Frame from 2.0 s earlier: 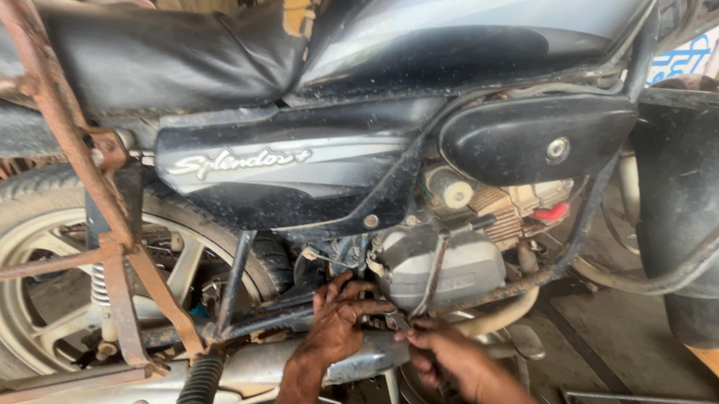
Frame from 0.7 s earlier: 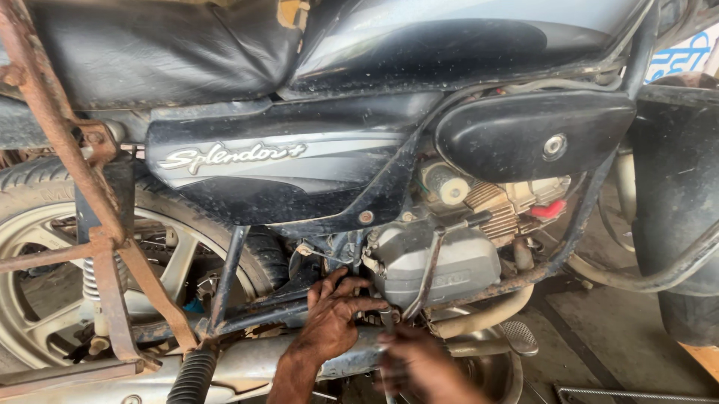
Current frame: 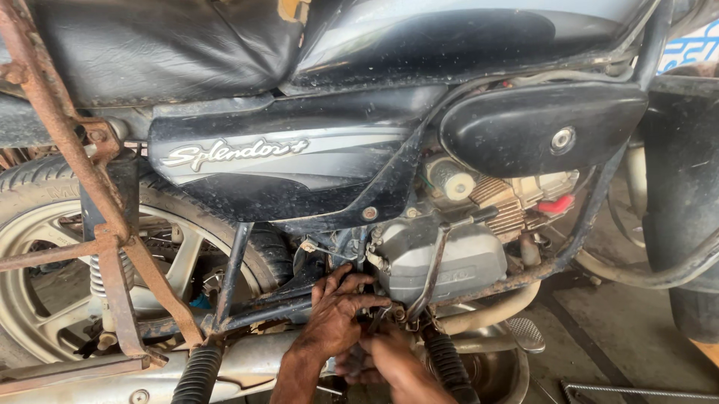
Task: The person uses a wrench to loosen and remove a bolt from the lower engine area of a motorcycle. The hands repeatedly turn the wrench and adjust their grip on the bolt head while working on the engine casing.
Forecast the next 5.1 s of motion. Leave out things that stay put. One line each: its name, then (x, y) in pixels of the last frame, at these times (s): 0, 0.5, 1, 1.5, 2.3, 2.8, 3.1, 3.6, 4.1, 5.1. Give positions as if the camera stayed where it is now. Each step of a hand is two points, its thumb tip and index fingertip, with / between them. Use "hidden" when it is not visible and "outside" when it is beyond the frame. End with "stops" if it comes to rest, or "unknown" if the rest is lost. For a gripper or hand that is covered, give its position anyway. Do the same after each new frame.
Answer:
silver open-ended wrench: (362, 339) (384, 334) (401, 333) (407, 327) (364, 335) (370, 335) (418, 318) (416, 323) (407, 330) (395, 331)
right hand: (364, 336)/(356, 337) (377, 340)/(371, 341) (403, 333)/(393, 335) (403, 326)/(392, 327) (362, 339)/(359, 337) (360, 342)/(358, 337) (417, 323)/(410, 325) (409, 331)/(401, 333) (405, 331)/(397, 333) (390, 328)/(384, 324)

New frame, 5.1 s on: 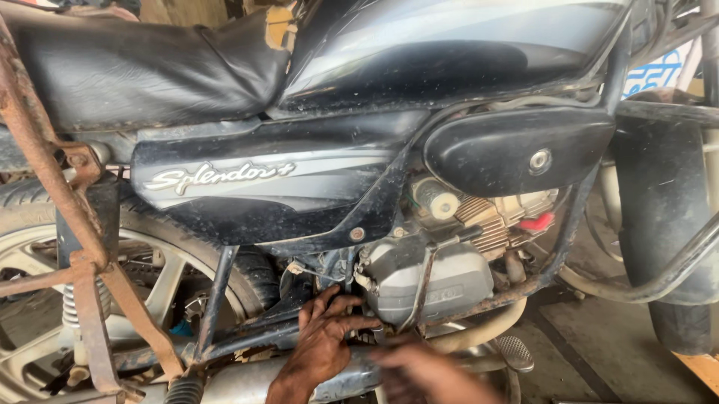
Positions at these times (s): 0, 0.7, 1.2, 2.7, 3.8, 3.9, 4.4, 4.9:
silver open-ended wrench: (385, 352) (407, 342) (411, 339) (394, 351) (392, 348) (414, 334) (402, 349) (387, 349)
right hand: (381, 350)/(375, 346) (404, 348)/(395, 352) (409, 343)/(405, 346) (384, 354)/(377, 355) (386, 349)/(379, 350) (409, 335)/(405, 337) (399, 346)/(390, 347) (382, 353)/(375, 353)

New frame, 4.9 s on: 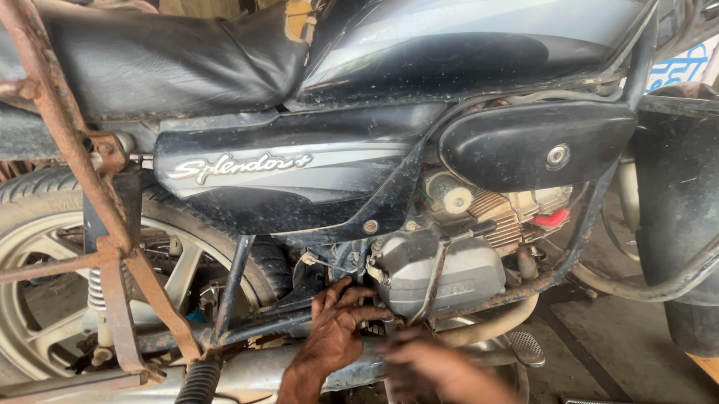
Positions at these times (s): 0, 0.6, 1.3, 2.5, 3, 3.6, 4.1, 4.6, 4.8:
silver open-ended wrench: (394, 343) (434, 325) (434, 338) (417, 332) (381, 353) (371, 351) (380, 339) (391, 350) (378, 345)
left hand: (355, 338)/(385, 314) (392, 317)/(383, 307) (391, 318)/(383, 307) (388, 308)/(381, 313) (391, 310)/(379, 313) stops
right hand: (389, 347)/(382, 347) (437, 326)/(435, 341) (441, 342)/(436, 353) (414, 332)/(406, 334) (381, 342)/(377, 343) (372, 342)/(371, 339) (366, 335)/(362, 339) (387, 345)/(385, 349) (367, 342)/(368, 342)

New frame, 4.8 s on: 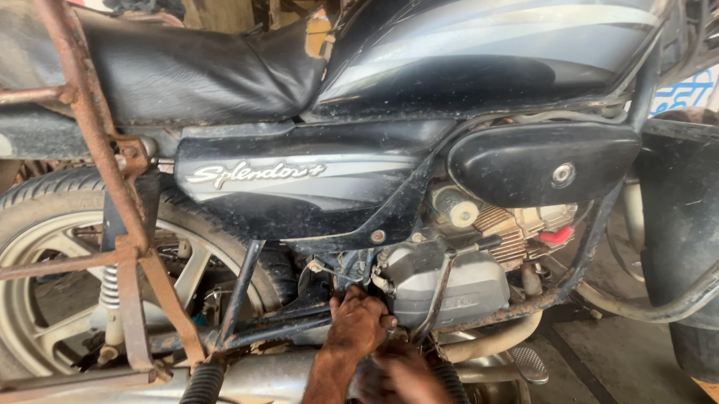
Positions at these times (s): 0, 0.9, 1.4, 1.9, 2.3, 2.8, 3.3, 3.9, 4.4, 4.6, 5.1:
silver open-ended wrench: (382, 355) (376, 359) (399, 357) (428, 341) (444, 336) (427, 365) (384, 363) (402, 359) (424, 343) (391, 357) (414, 352)
right hand: (371, 350)/(372, 352) (373, 355)/(368, 352) (399, 359)/(398, 354) (428, 336)/(423, 345) (448, 338)/(447, 346) (436, 368)/(435, 371) (383, 360)/(381, 353) (399, 350)/(399, 354) (417, 340)/(416, 345) (386, 353)/(381, 354) (412, 348)/(410, 352)

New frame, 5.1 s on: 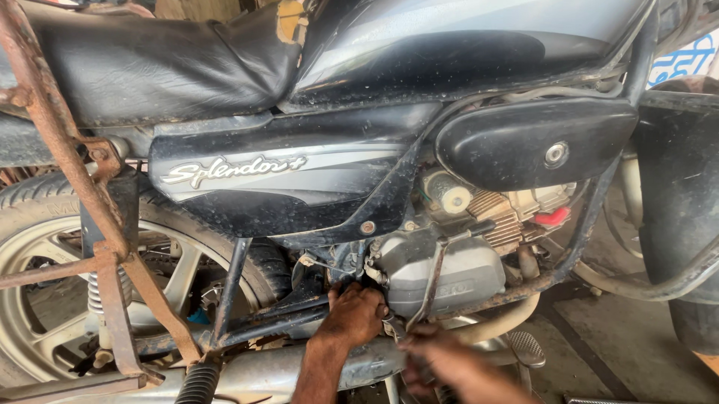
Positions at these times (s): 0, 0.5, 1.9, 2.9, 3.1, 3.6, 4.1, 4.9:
silver open-ended wrench: (408, 348) (420, 336) (445, 346) (393, 399) (412, 376) (422, 352) (430, 357) hidden
left hand: (384, 312)/(379, 316) (385, 311)/(378, 316) (393, 319)/(380, 313) (393, 311)/(380, 307) (398, 312)/(381, 303) (387, 288)/(383, 293) (406, 334)/(414, 312) (396, 371)/(391, 366)
right hand: (405, 344)/(403, 347) (408, 334)/(405, 340) (439, 337)/(435, 353) outside/(403, 403) (416, 372)/(412, 372) (417, 340)/(415, 339) (426, 347)/(418, 342) (421, 388)/(417, 363)

